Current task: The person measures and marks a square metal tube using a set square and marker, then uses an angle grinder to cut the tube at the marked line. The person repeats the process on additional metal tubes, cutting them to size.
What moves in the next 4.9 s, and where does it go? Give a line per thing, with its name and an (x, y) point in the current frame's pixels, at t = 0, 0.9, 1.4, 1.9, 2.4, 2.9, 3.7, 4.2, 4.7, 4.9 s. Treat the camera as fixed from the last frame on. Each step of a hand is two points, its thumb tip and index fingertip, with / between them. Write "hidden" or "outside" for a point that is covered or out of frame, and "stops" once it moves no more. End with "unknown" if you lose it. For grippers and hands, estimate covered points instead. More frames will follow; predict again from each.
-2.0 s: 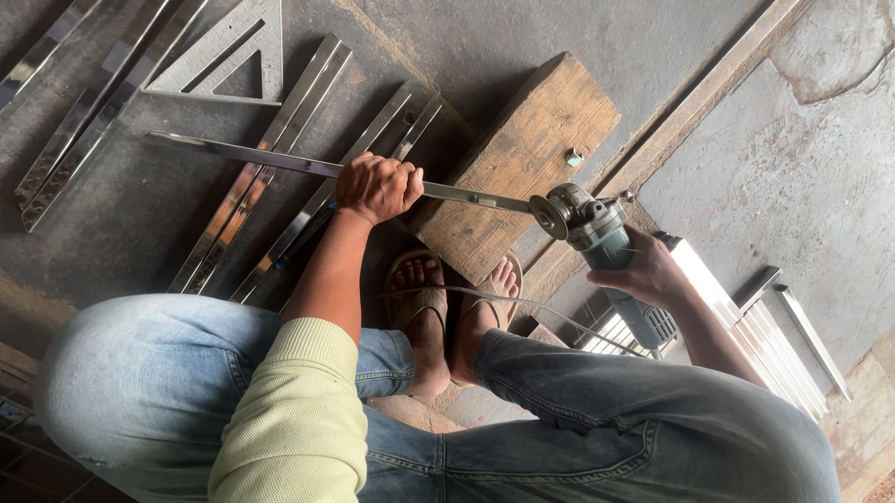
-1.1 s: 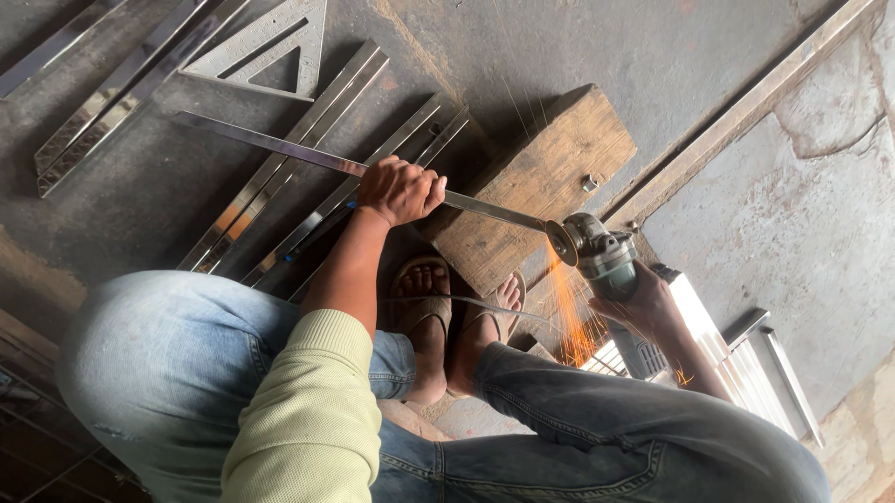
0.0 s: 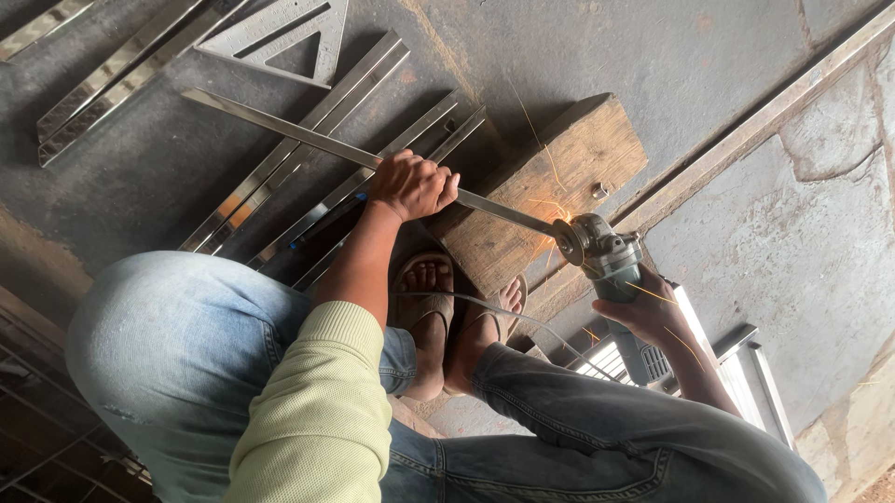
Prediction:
green and silver angle grinder: (618, 289) (619, 285) (618, 285) (614, 273) (616, 284) (631, 307) (595, 308) (591, 296) (595, 280) (598, 274)
shiny square metal tube: (371, 161) (359, 160) (362, 161) (362, 160) (363, 158) (364, 158) (375, 158) (442, 204) (480, 218) (494, 214)
left hand: (464, 170)/(438, 185) (459, 169)/(431, 184) (458, 167)/(430, 185) (460, 168)/(433, 185) (460, 167)/(432, 185) (459, 166)/(432, 177) (457, 176)/(419, 168) (449, 217)/(417, 214) (483, 224)/(472, 207) (495, 225)/(489, 203)
right hand: (595, 307)/(613, 277) (595, 302)/(611, 268) (596, 305)/(613, 271) (589, 294)/(610, 259) (594, 305)/(613, 272) (608, 329)/(629, 299) (571, 324)/(592, 300) (568, 311)/(585, 294) (570, 293)/(588, 278) (573, 288)/(593, 270)

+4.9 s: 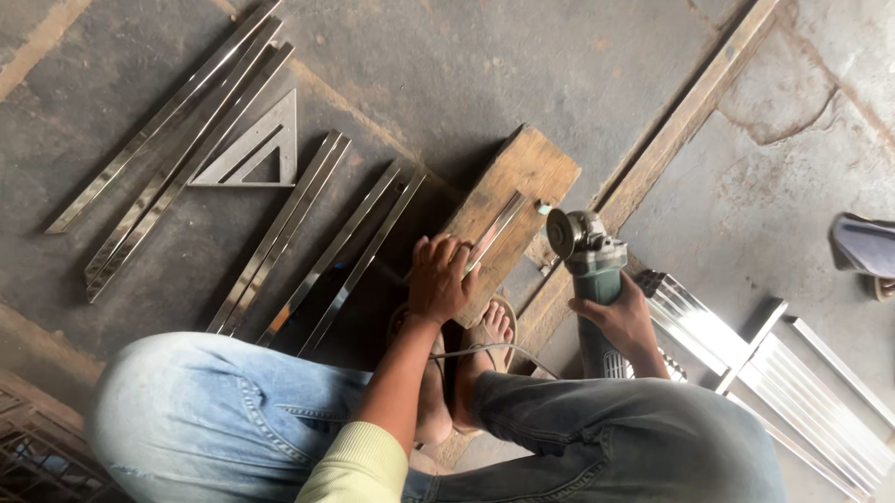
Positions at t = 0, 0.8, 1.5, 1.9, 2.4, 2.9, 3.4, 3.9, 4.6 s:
green and silver angle grinder: (596, 285) (580, 276) (576, 278) (578, 278) (580, 275) stops
right hand: (573, 304)/(592, 282) (559, 287)/(575, 267) (556, 289)/(571, 266) (557, 291)/(573, 267) (559, 288)/(572, 268) (552, 285)/(571, 265) stops

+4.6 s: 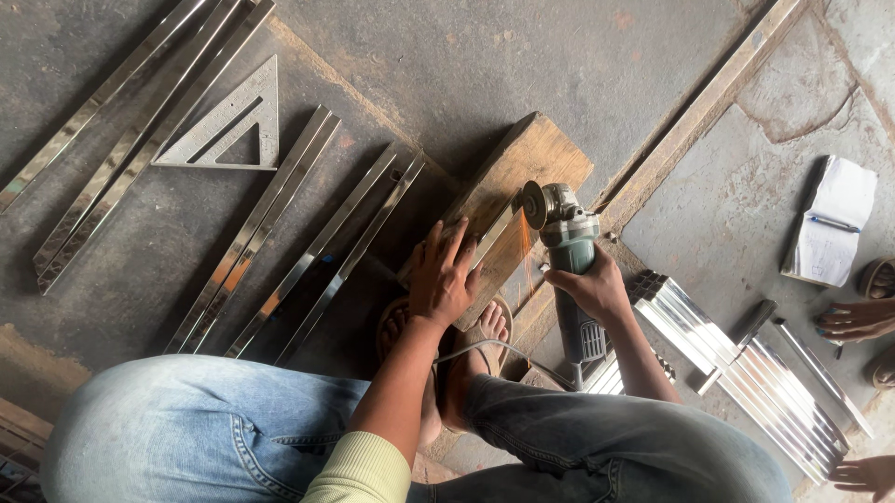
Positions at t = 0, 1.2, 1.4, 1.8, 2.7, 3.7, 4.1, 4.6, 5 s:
green and silver angle grinder: (572, 263) (571, 261) (570, 260) (569, 259) (595, 262) (581, 277) (572, 263) (569, 259) (574, 251)
shiny square metal tube: (482, 246) (480, 245) (480, 246) (479, 246) (477, 245) (472, 231) (474, 234) stops
left hand: (478, 265)/(471, 241) (476, 266)/(467, 243) (476, 266)/(467, 242) (476, 265)/(466, 243) (481, 255)/(465, 235) (470, 253)/(466, 215) (469, 255)/(462, 223) stops
right hand: (549, 276)/(567, 255) (546, 271)/(567, 244) (546, 274)/(565, 247) (546, 273)/(564, 249) (565, 271)/(584, 247) (565, 299)/(596, 273) (562, 286)/(595, 245) (562, 283)/(593, 242) (575, 281)/(597, 243)

